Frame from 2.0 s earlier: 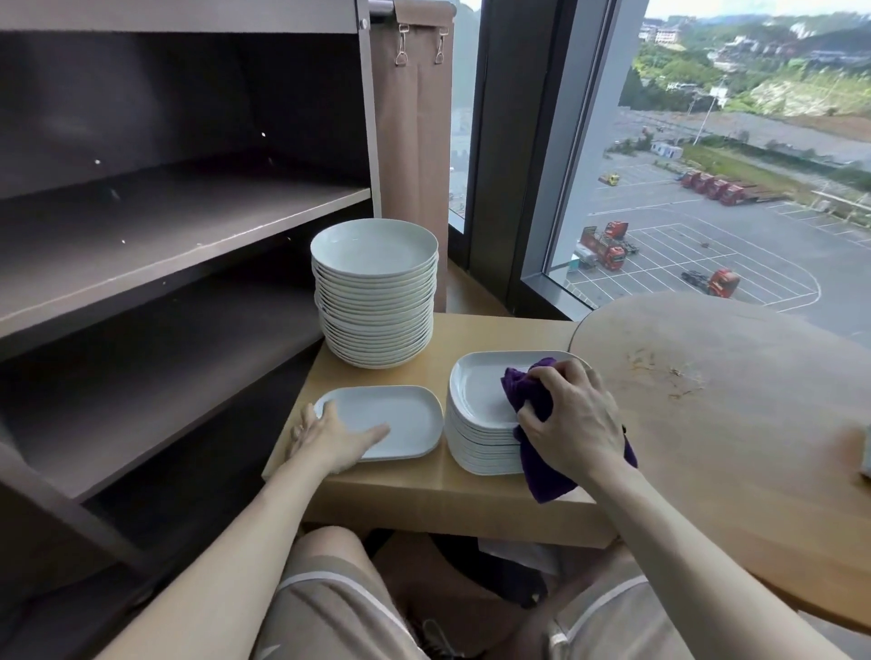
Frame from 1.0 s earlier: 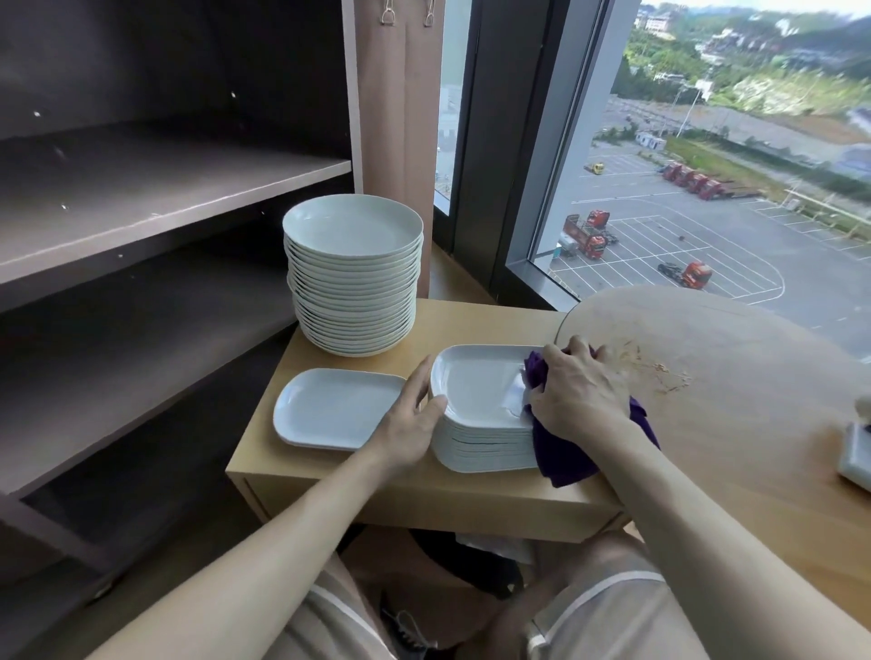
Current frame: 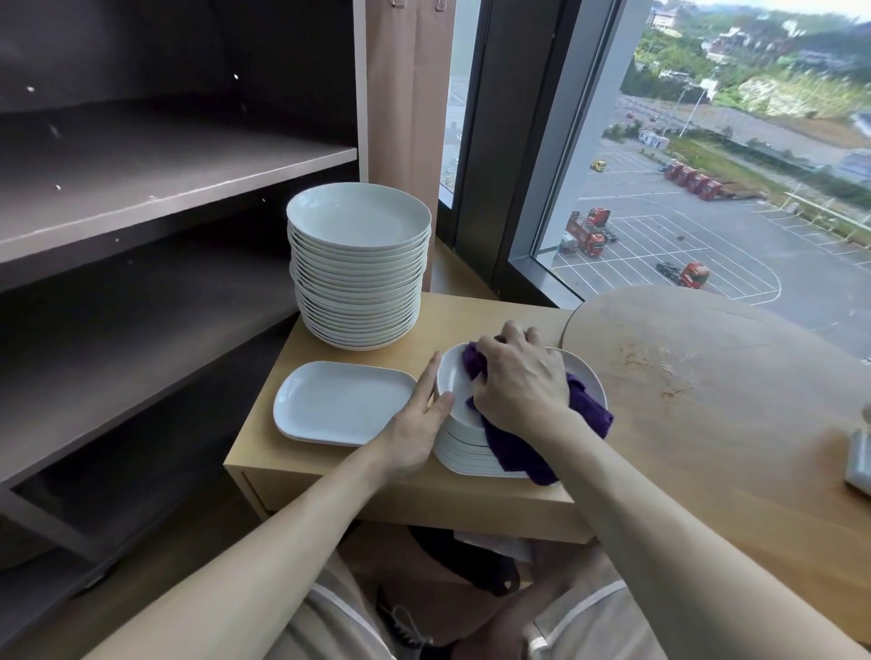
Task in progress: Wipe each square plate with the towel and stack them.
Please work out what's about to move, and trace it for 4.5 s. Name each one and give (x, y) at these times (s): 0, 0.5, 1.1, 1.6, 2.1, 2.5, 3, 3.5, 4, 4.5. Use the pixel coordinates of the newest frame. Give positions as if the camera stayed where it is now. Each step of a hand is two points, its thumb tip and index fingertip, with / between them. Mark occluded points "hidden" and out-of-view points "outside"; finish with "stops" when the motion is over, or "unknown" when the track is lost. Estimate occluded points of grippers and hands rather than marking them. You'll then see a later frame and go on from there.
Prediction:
purple towel: (533, 419) (508, 433) (594, 446) (559, 427) (524, 434) (579, 451) (598, 414) (547, 418) (561, 444) (603, 425)
left hand: (454, 383)/(440, 344) (460, 399)/(450, 349) (461, 405)/(448, 356) (459, 402)/(449, 354) (468, 398)/(456, 349) (471, 409)/(454, 352) (468, 408)/(453, 352) (457, 384)/(453, 350) (474, 396)/(455, 352) (466, 401)/(454, 352)
right hand: (476, 373)/(480, 353) (473, 415)/(449, 391) (552, 399)/(547, 386) (485, 358)/(505, 363) (463, 392)/(465, 402) (506, 413)/(525, 421) (530, 358)/(543, 361) (455, 370)/(463, 382) (493, 393)/(508, 419) (542, 359)/(555, 372)

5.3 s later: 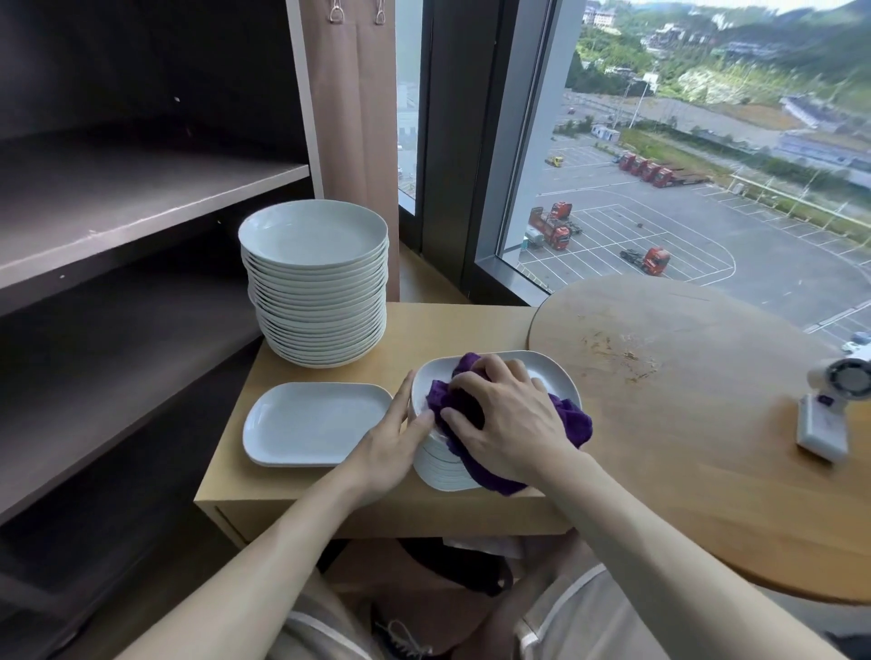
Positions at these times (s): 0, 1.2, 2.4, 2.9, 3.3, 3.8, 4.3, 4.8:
purple towel: (497, 422) (515, 406) (512, 418) (512, 418) (505, 429) (510, 409) (472, 412) (533, 424)
white rounded rectangular plate: (495, 396) (486, 384) (330, 408) (327, 416) stops
left hand: (436, 403)/(415, 359) (429, 398)/(421, 345) (250, 410)/(256, 379) (281, 406)/(247, 379) (433, 414)/(420, 365) (450, 419)/(417, 360) (464, 442)/(415, 363) (463, 449)/(427, 371)
right hand: (442, 406)/(451, 391) (505, 415)/(504, 370) (504, 427)/(499, 363) (505, 440)/(497, 366) (497, 458)/(496, 381) (499, 412)/(505, 363) (471, 437)/(439, 394) (516, 429)/(501, 435)

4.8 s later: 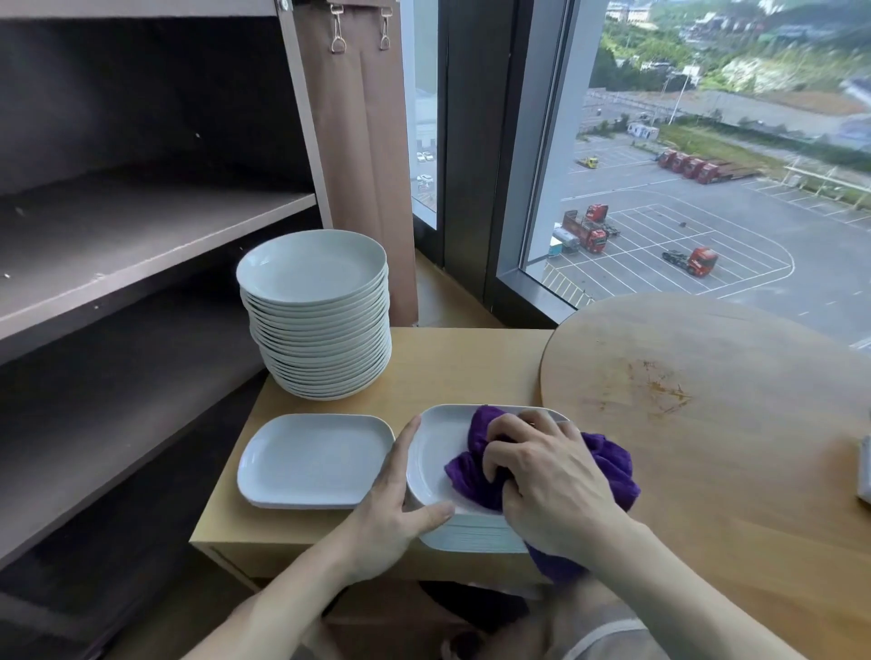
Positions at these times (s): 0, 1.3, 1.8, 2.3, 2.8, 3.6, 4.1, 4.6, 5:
purple towel: (531, 476) (496, 507) (532, 452) (478, 459) (487, 489) (516, 439) (491, 479) (544, 496) (511, 452)
right hand: (511, 481)/(496, 487) (484, 508)/(454, 483) (542, 471)/(524, 409) (475, 474)/(468, 404) (472, 510)/(447, 486) (516, 474)/(495, 430) (466, 506)/(441, 482) (527, 464)/(507, 433) (495, 454)/(487, 413)

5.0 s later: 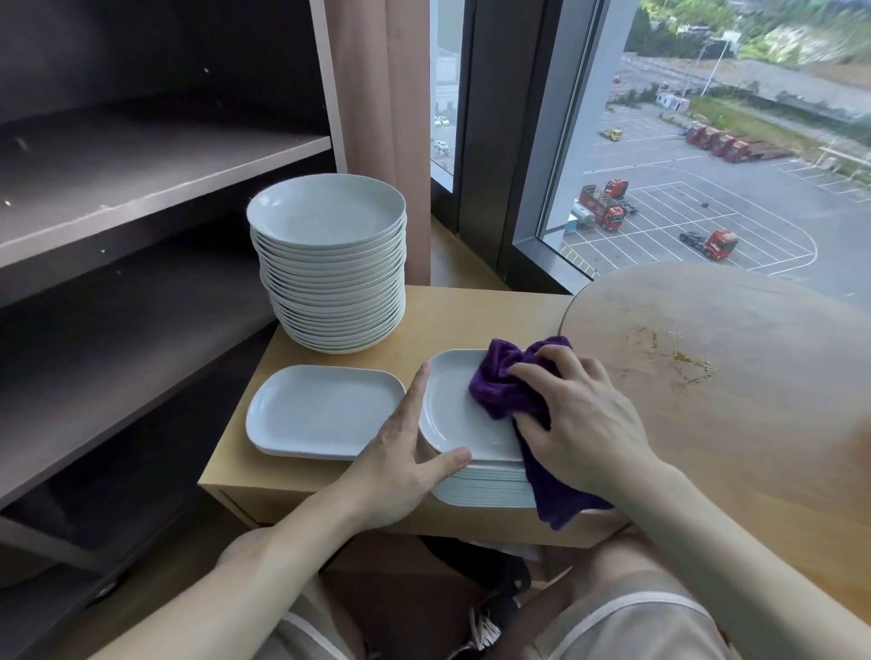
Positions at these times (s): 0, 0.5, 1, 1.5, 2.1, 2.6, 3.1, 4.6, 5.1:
purple towel: (531, 411) (489, 430) (515, 423) (508, 422) (496, 423) (504, 431) (494, 434) (486, 421) (505, 463)
white rounded rectangular plate: (506, 406) (506, 406) (493, 393) (459, 379) (402, 368) (321, 391) (324, 408) stops
left hand: (471, 450)/(428, 357) (478, 457)/(441, 361) (453, 446)/(420, 346) (388, 398)/(383, 337) (325, 377)/(347, 322) (246, 393)/(265, 363) (273, 417)/(249, 374) (458, 445)/(432, 367) (450, 442)/(435, 368)
right hand: (515, 412)/(507, 370) (485, 455)/(457, 433) (517, 444)/(495, 419) (518, 442)/(494, 413) (506, 446)/(481, 409) (513, 439)/(484, 404) (495, 450)/(476, 399) (481, 420)/(465, 377) (507, 453)/(493, 454)

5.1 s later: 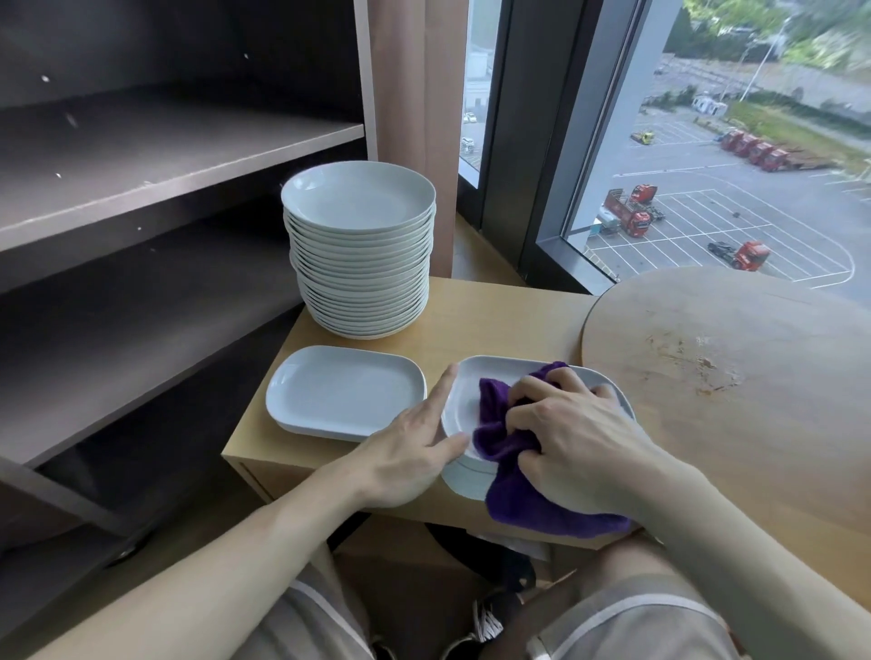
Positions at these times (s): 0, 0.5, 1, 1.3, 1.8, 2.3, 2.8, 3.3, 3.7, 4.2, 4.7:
purple towel: (524, 456) (555, 420) (500, 402) (491, 408) (594, 414) (561, 400) (539, 431) (601, 485) (526, 434) (537, 452) (566, 441)
left hand: (469, 431)/(458, 358) (458, 434)/(453, 349) (488, 459)/(450, 352) (484, 458)/(448, 350) (488, 453)/(449, 352) (485, 452)/(448, 352) (489, 452)/(446, 351) (484, 452)/(447, 352) (490, 457)/(448, 352) (493, 454)/(445, 346) (488, 456)/(452, 362)
right hand: (526, 446)/(512, 446) (550, 414)/(545, 387) (487, 459)/(447, 412) (501, 454)/(457, 443) (571, 405)/(556, 418) (526, 426)/(519, 400) (504, 458)/(491, 454) (561, 396)/(578, 412) (494, 435)/(483, 414) (515, 440)/(510, 434) (542, 408)/(543, 405)

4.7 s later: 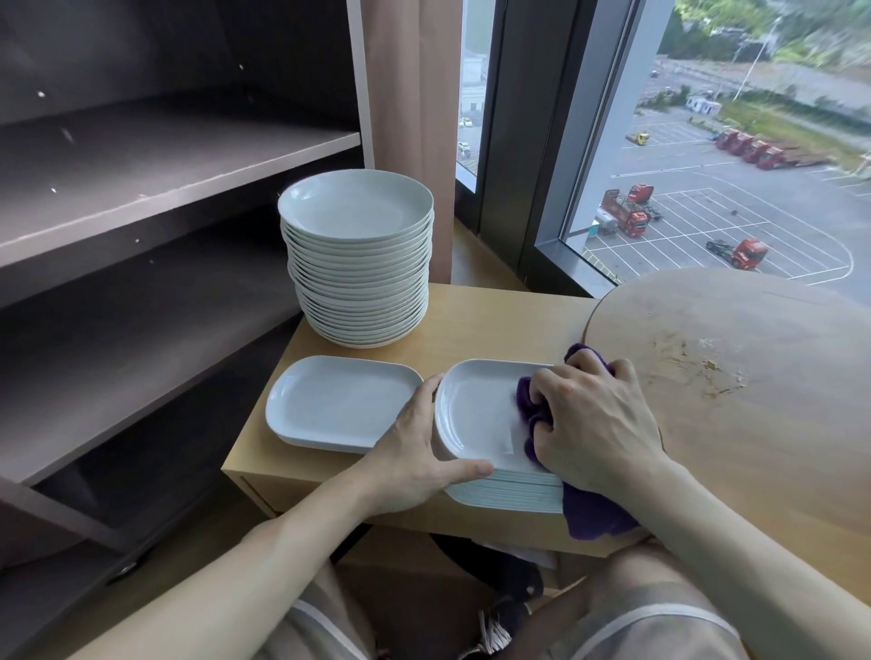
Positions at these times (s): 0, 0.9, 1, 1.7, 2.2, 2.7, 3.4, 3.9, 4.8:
purple towel: (572, 449) (562, 439) (557, 438) (527, 440) (531, 444) (533, 444) (520, 433) (533, 471) (645, 503)
white rounded rectangular plate: (524, 416) (522, 390) (518, 390) (370, 357) (345, 393) (349, 401) stops
left hand: (492, 466)/(454, 370) (475, 410)/(462, 373) (455, 390)/(440, 373) (278, 355)/(302, 367) (260, 396)/(255, 397) (322, 369)/(308, 353) (481, 487)/(455, 369) (495, 483)/(462, 362) (496, 471)/(461, 366)
right hand: (546, 416)/(547, 413) (543, 423)/(532, 415) (539, 428)/(529, 420) (532, 431)/(511, 405) (526, 432)/(507, 407) (522, 437)/(502, 402) (500, 463)/(462, 411) (529, 463)/(478, 460) (619, 439)/(597, 447)

